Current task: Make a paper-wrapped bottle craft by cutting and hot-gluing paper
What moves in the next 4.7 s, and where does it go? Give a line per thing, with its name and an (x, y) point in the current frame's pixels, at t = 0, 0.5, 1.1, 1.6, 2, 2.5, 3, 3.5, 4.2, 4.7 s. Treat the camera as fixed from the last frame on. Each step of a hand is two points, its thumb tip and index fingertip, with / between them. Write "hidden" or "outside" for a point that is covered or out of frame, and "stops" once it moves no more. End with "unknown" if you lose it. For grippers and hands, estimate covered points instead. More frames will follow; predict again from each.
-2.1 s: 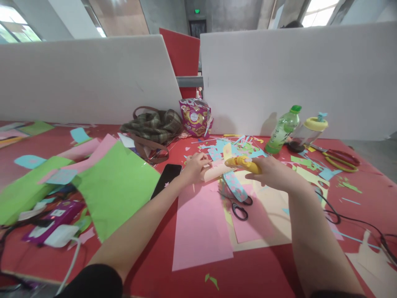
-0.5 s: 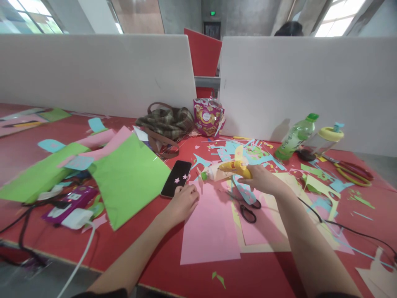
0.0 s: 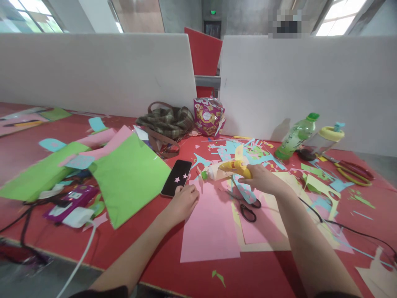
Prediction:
yellow hot glue gun: (238, 168) (241, 170) (254, 166) (263, 164) (263, 163) (264, 164) (263, 164) (265, 164) (270, 162) (284, 159)
paper-wrapped bottle airplane craft: (216, 172) (216, 172) (216, 172) (216, 172) (230, 171) (231, 170) (229, 171) (230, 170) stops
left hand: (197, 199)/(198, 203) (200, 201)/(200, 201) (201, 202)/(200, 202) (205, 195)/(201, 198) (210, 172)/(206, 175) (215, 168)/(215, 170) (212, 171)/(212, 172) (211, 171)/(214, 167) (212, 176)/(215, 167) (208, 179)/(207, 176)
right hand: (240, 180)/(246, 180) (245, 183)/(249, 182) (257, 180)/(262, 180) (264, 178)/(272, 179) (265, 179)/(272, 179) (266, 178)/(272, 178) (265, 178)/(272, 178) (266, 178)/(272, 178) (271, 177)/(275, 176) (283, 175)/(287, 176)

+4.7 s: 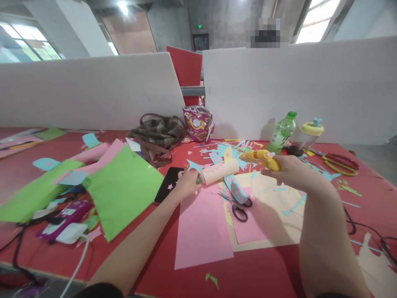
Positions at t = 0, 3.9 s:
yellow hot glue gun: (262, 157) (244, 185)
paper-wrapped bottle airplane craft: (219, 171) (199, 156)
left hand: (199, 184)/(199, 181) (188, 157)/(184, 162)
right hand: (264, 172)/(269, 173) (190, 164)/(186, 151)

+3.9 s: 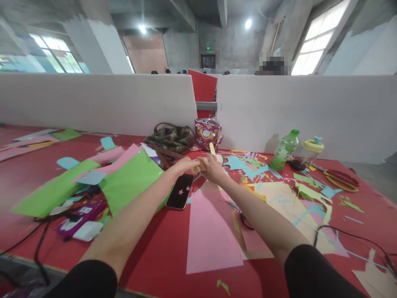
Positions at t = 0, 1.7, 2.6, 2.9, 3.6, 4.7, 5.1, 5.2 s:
yellow hot glue gun: (253, 193) hidden (259, 160) (254, 162) (242, 166) stops
paper-wrapped bottle airplane craft: (210, 164) (201, 156) stops
green plastic drink bottle: (285, 150) (285, 150) (285, 150) (285, 150) (285, 150) (283, 142) (248, 173) (243, 175)
left hand: (201, 164)/(197, 169) (210, 180)/(207, 178) (217, 217)/(214, 198) (216, 217)/(214, 199) unknown

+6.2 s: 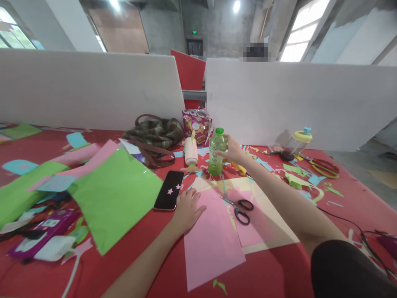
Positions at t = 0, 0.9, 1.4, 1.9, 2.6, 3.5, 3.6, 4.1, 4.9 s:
green plastic drink bottle: (217, 152) (217, 153) (217, 153) (217, 153) (217, 153) (217, 153) (217, 152) (231, 182) hidden
cream paper sheet: (272, 215) (272, 215) (285, 213) (284, 210) (310, 230) (234, 235) (235, 237) (244, 244) (239, 231)
large pink paper sheet: (212, 236) (212, 236) (207, 225) (207, 226) (189, 267) stops
left hand: (204, 206)/(200, 196) (218, 233)/(218, 211) (221, 247)/(224, 217) (223, 236)/(224, 214) (214, 203)/(217, 196) (204, 199)/(206, 191) (204, 202)/(207, 193) (196, 207)/(198, 198) (200, 218)/(202, 199)
right hand: (216, 153)/(220, 136) (278, 259)/(264, 213) (282, 252)/(269, 240) (317, 213)/(305, 216) (305, 177)/(299, 179) (219, 153)/(227, 133) (214, 152)/(221, 133) (222, 173)/(222, 172) (280, 183)/(273, 177)

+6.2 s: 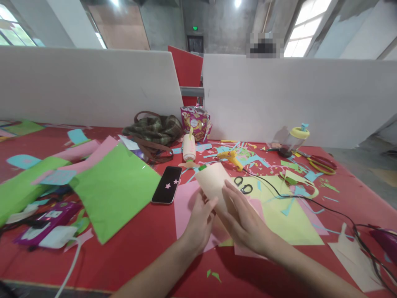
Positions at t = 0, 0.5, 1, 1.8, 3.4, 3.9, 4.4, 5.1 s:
green plastic drink bottle: (205, 170) hidden hidden hidden hidden (188, 216) (191, 217) (193, 220)
cream paper sheet: (218, 190) (212, 189) (214, 189) (231, 219) (235, 213) (227, 214) stops
left hand: (219, 198)/(214, 183) (199, 188)/(200, 182) (200, 192)/(201, 183) (204, 235)/(210, 208) (207, 225)/(209, 211) (200, 222)/(201, 204) (187, 224)/(192, 215) (198, 227)/(201, 208)
right hand: (227, 216)/(223, 190) (242, 205)/(253, 183) (245, 205)/(245, 187) (263, 222)/(250, 203) (273, 219)/(257, 207) (256, 210)/(251, 211) (257, 207)/(253, 209) (258, 204)/(253, 205)

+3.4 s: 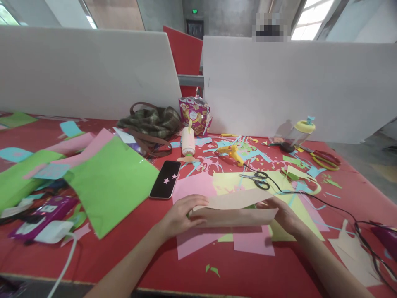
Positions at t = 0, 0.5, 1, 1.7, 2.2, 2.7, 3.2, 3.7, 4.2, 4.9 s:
green plastic drink bottle: hidden (186, 212) (189, 213) (191, 216) (192, 212) (192, 214) (193, 216) (190, 199) stops
cream paper sheet: (234, 209) (227, 211) (227, 212) (229, 211) (228, 202) (221, 199) (229, 194) (225, 187) (225, 188) (233, 197)
left hand: (206, 222)/(208, 207) (198, 219)/(200, 200) (186, 221)/(191, 212) (196, 225)/(200, 205) (204, 210)/(203, 198) (202, 212)/(201, 193) (231, 225)/(230, 200) (220, 204)/(225, 188) (218, 209)/(226, 190) (219, 211)/(225, 193)
right hand: (274, 217)/(257, 203) (257, 207)/(251, 208) (258, 204)/(253, 206) (259, 200)/(253, 201) (260, 197)/(267, 183) (241, 221)/(229, 208) (241, 220)/(230, 204) (241, 203)/(230, 189) (237, 207)/(230, 192) (223, 173)/(221, 168)

